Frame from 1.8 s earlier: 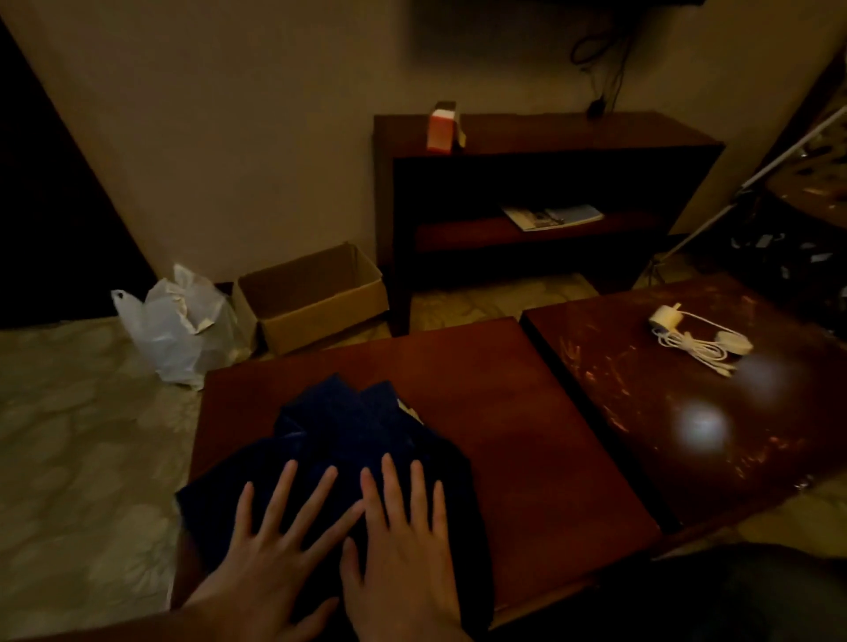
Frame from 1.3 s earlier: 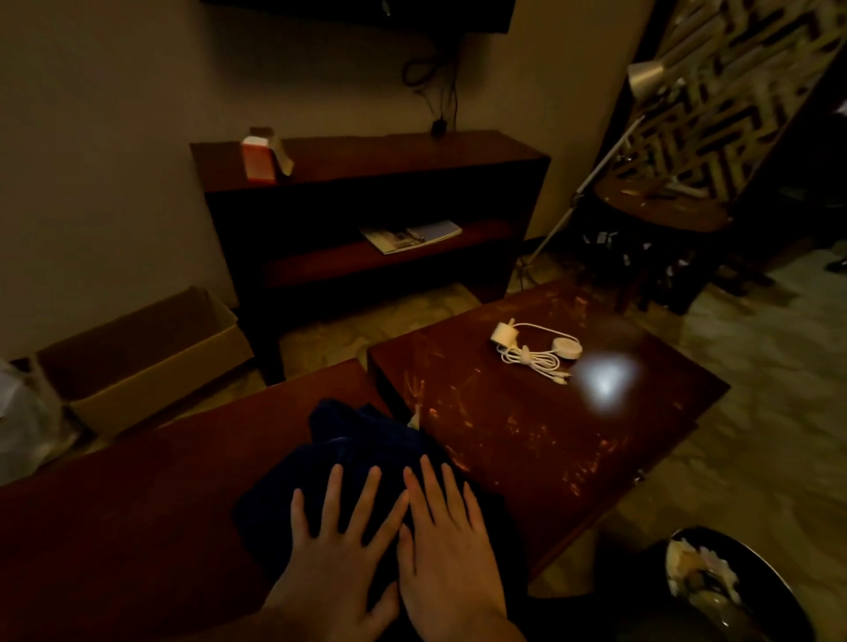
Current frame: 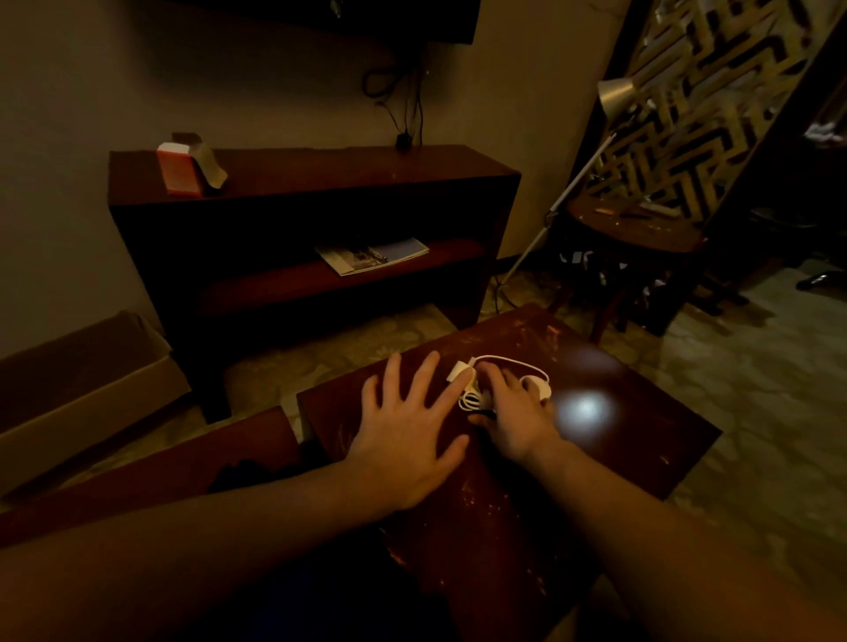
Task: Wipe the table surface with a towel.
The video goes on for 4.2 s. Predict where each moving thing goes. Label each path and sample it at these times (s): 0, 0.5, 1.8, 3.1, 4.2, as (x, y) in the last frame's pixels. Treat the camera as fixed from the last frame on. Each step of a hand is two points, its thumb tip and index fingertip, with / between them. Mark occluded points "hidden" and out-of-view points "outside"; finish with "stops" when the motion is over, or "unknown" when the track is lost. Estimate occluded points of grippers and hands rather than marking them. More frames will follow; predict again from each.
dark blue towel: (311, 582) (311, 582) (311, 582) (311, 582) (395, 507)
white charger with cable: (492, 387) (414, 416) outside outside outside
left hand: (472, 433)/(469, 359) (415, 468)/(417, 385) outside outside (459, 563)/(457, 485)
right hand: (473, 416)/(478, 363) (406, 436)/(391, 391) (1, 635)/outside outside (449, 610)/(465, 534)

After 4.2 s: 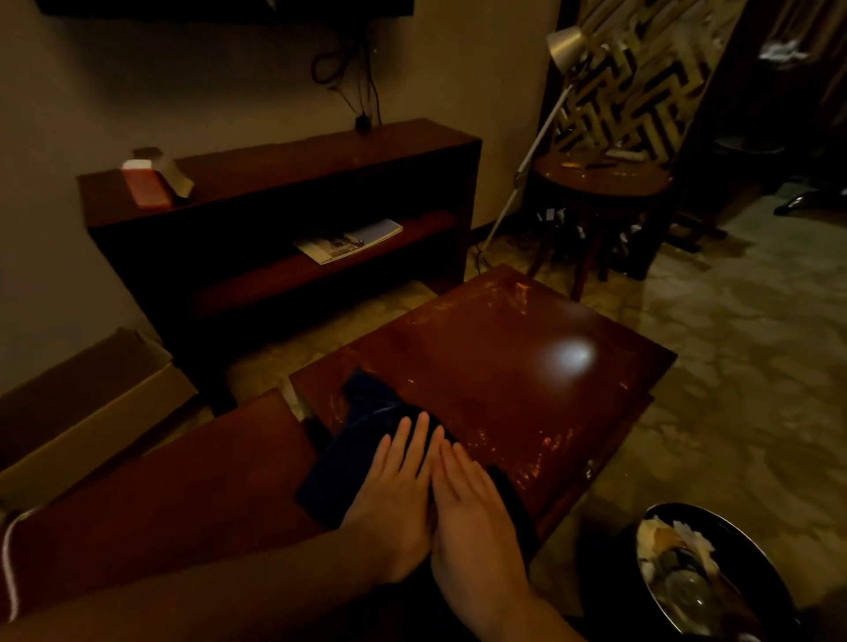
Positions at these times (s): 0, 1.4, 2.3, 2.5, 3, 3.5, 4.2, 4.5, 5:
dark blue towel: (384, 457) (594, 343) (577, 353) (587, 346) (515, 303) (496, 362) (608, 348) (603, 354) (502, 378)
left hand: (441, 491)/(433, 429) (620, 341)/(619, 310) (591, 374)/(614, 343) (588, 334)/(606, 309) (524, 308)/(525, 282) (513, 368)/(513, 337) (641, 342)/(648, 321) (621, 359)/(629, 331) (502, 401)/(514, 362)
right hand: (434, 527)/(445, 468) (621, 337)/(628, 313) (584, 371)/(607, 367) (587, 324)/(613, 309) (522, 302)/(530, 282) (499, 401)/(515, 384) (640, 335)/(647, 328) (625, 352)/(642, 329) (488, 405)/(520, 383)

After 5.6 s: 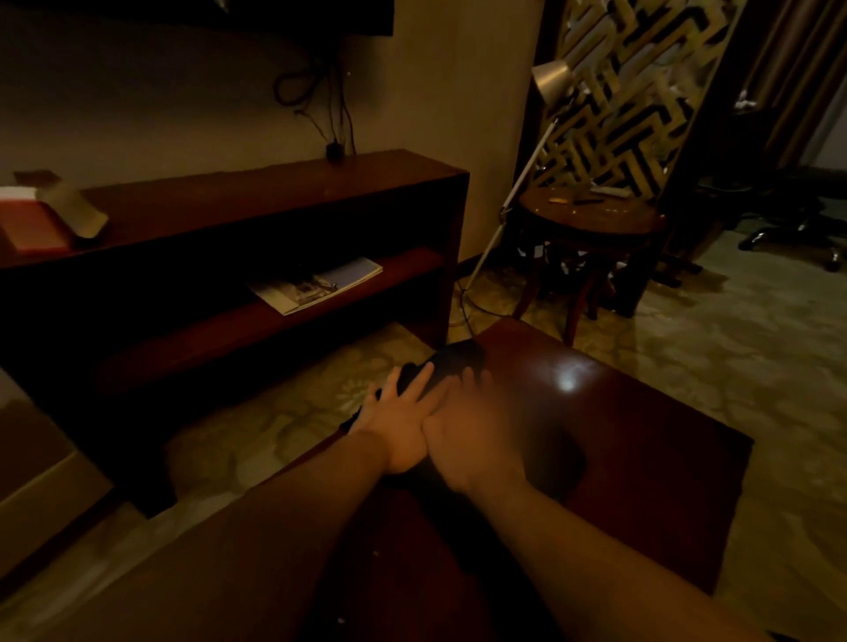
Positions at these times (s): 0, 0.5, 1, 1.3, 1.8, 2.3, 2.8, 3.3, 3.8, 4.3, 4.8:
dark blue towel: (463, 437) (379, 533) (474, 503) (520, 437) (525, 443) outside outside outside outside outside outside
left hand: (445, 413)/(450, 375) (375, 543)/(366, 477) (506, 526)/(495, 461) (540, 452)/(534, 399) (540, 462)/(535, 410) outside outside outside outside outside unknown
right hand: (434, 412)/(457, 371) (362, 559)/(379, 477) (503, 537)/(505, 469) (547, 450)/(537, 411) (535, 458)/(549, 409) outside outside outside outside outside outside

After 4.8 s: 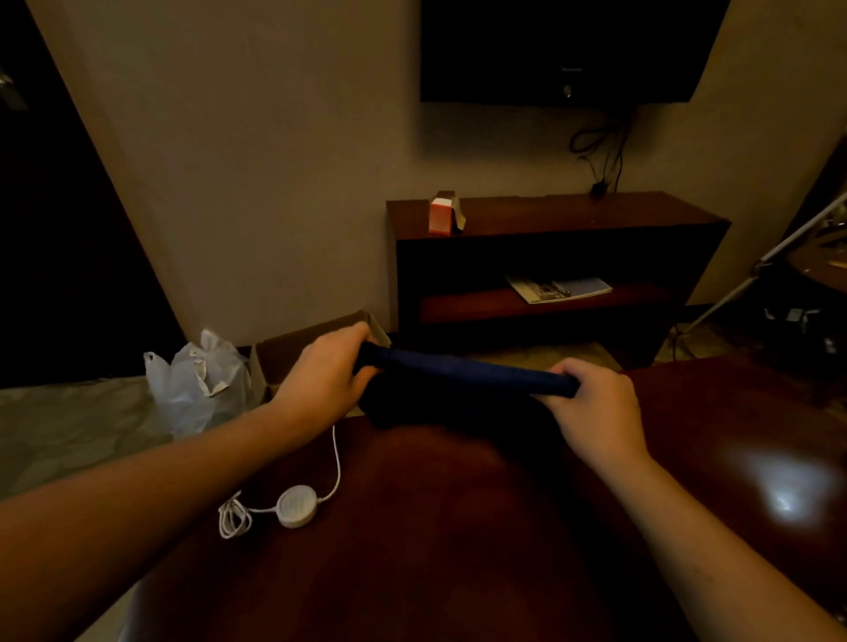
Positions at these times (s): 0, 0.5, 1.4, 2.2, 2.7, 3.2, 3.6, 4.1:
dark blue towel: (466, 390) (436, 494) (491, 485) (520, 481) stops
white charger with cable: (271, 507) (271, 507) (271, 507) (271, 507) (271, 507) (271, 507) (226, 551) (237, 582)
left hand: (376, 367)/(377, 353) (339, 541)/(384, 514) (376, 481)/(441, 452) (387, 509)/(429, 448) (295, 564)/(322, 472) (176, 596)/(202, 494) (126, 632)/(152, 516) outside/(145, 531)
right hand: (533, 388)/(542, 390) (497, 528)/(503, 513) (508, 474)/(498, 480) (432, 491)/(457, 421) (317, 516)/(315, 442) (250, 547)/(249, 466) (271, 562)/(248, 502) (289, 575)/(268, 575)

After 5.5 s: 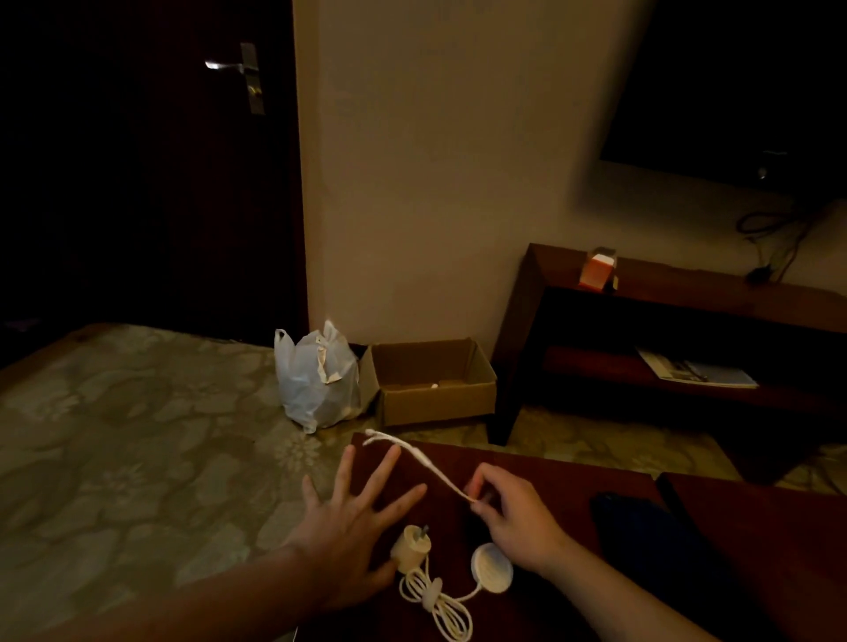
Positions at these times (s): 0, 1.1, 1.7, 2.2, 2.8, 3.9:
white charger with cable: (447, 567) (476, 613) (463, 540) (446, 483) (445, 488) (474, 498)
left hand: (408, 565)/(428, 487) (452, 629)/(460, 560) (462, 547)/(421, 476) (425, 504)/(421, 453) (433, 514)/(419, 450) (489, 507)/(465, 422)
right hand: (474, 503)/(470, 499) outside/(486, 558) (473, 557)/(485, 502) (461, 497)/(490, 441) (461, 503)/(488, 443) (502, 489)/(521, 432)

